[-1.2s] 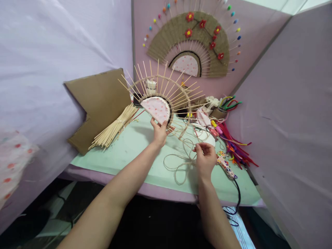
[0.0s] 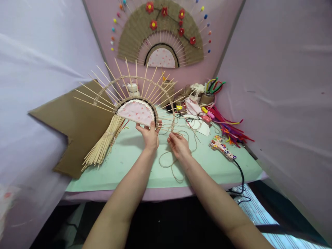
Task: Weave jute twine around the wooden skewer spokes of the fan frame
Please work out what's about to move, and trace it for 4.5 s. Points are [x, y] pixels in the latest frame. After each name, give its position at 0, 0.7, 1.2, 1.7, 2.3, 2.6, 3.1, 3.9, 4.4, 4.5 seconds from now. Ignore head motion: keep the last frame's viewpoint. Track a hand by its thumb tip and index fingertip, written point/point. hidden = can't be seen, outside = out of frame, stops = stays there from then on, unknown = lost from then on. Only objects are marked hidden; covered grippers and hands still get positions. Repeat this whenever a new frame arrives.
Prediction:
wooden skewer fan frame: [138, 103] [139, 103] [140, 104] [141, 104] [144, 104] stops

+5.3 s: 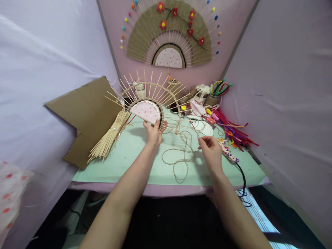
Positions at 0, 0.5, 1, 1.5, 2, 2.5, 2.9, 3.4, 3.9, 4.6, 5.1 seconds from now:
wooden skewer fan frame: [148, 104] [149, 101] [159, 104] [160, 115] [160, 127] stops
loose jute twine strand: [182, 154] [183, 154] [184, 143] [191, 148] [187, 150] [181, 161] [180, 161] [181, 161] [180, 162] [181, 161] [181, 165]
left hand: [160, 118]/[150, 119] [161, 118]/[150, 118] [166, 120]/[156, 118] [161, 124]/[154, 121] [157, 143]/[154, 136] [165, 153]/[168, 151] [168, 153]/[168, 154] [167, 152]/[168, 151] [167, 152]/[167, 154] [166, 152]/[166, 155] [164, 152]/[165, 155]
right hand: [197, 139]/[199, 140] [188, 141]/[189, 144] [189, 128]/[188, 131] [196, 132]/[198, 132] [188, 142]/[189, 146] [177, 149]/[176, 146] [175, 149]/[175, 152] [175, 145]/[174, 147] [174, 149]/[173, 150] [177, 148]/[173, 145] [172, 152]/[167, 152]

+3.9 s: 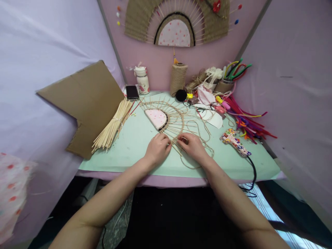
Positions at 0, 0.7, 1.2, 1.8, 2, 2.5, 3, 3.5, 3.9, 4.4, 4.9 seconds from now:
left hand: [171, 143]/[170, 145] [170, 143]/[170, 146] [167, 143]/[169, 146] [168, 144]/[169, 147] [168, 144]/[169, 147] [167, 145]/[169, 147] [169, 147]/[174, 145] [169, 148]/[174, 145] [169, 151]/[172, 144] [170, 152]/[172, 143] [171, 153]/[172, 145]
right hand: [178, 141]/[177, 141] [182, 139]/[177, 137] [176, 143]/[171, 143] [178, 139]/[177, 141] [180, 137]/[179, 139] [182, 135]/[180, 136] [183, 135]/[181, 137] [184, 135]/[182, 137] [188, 134]/[181, 130] [185, 138]/[178, 136] [186, 131]/[185, 134]

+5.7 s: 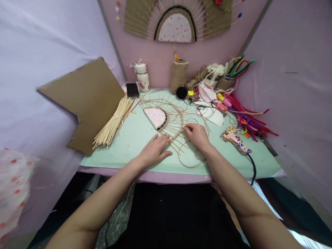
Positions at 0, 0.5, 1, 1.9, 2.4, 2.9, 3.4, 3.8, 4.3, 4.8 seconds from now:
colorful patterned glue gun: [236, 140] [236, 140] [236, 140] [236, 140] [235, 134] [214, 136] [186, 139] [184, 141] stops
left hand: [172, 152]/[172, 143] [173, 154]/[172, 143] [171, 152]/[171, 141] [172, 145]/[174, 146] [172, 151]/[175, 150] stops
right hand: [184, 127]/[183, 129] [184, 128]/[183, 130] [185, 128]/[183, 129] [208, 141]/[205, 140] [231, 138]/[235, 132] unknown

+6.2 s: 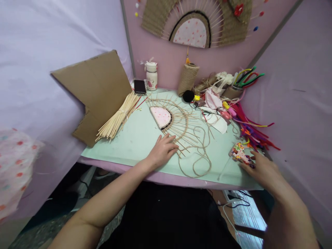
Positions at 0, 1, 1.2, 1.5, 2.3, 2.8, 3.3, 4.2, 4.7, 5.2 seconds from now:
loose jute twine strand: [197, 154] [191, 159] [191, 160] [191, 160] [193, 158] [195, 156] [195, 157] [195, 155] [195, 152] [193, 154]
left hand: [176, 150]/[178, 148] [168, 145]/[174, 145] [168, 145]/[175, 144] [169, 145]/[177, 144] [174, 147]/[178, 145] [168, 148]/[179, 144] [170, 144]/[180, 144] [171, 146]/[175, 144] [168, 143]/[174, 141] [166, 146]/[172, 145]

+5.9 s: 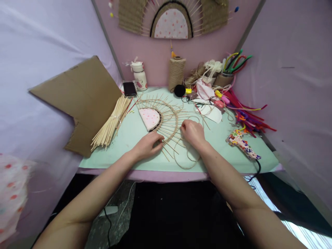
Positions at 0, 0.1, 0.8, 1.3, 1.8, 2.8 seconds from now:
left hand: [162, 145]/[164, 142] [164, 144]/[163, 142] [167, 140]/[165, 139] [169, 138]/[166, 139] [171, 140]/[173, 134] [175, 132]/[176, 134]
right hand: [185, 126]/[183, 128] [184, 126]/[183, 128] [183, 127]/[182, 128] [183, 126]/[182, 128] [182, 125]/[183, 126] [195, 129]/[192, 129]

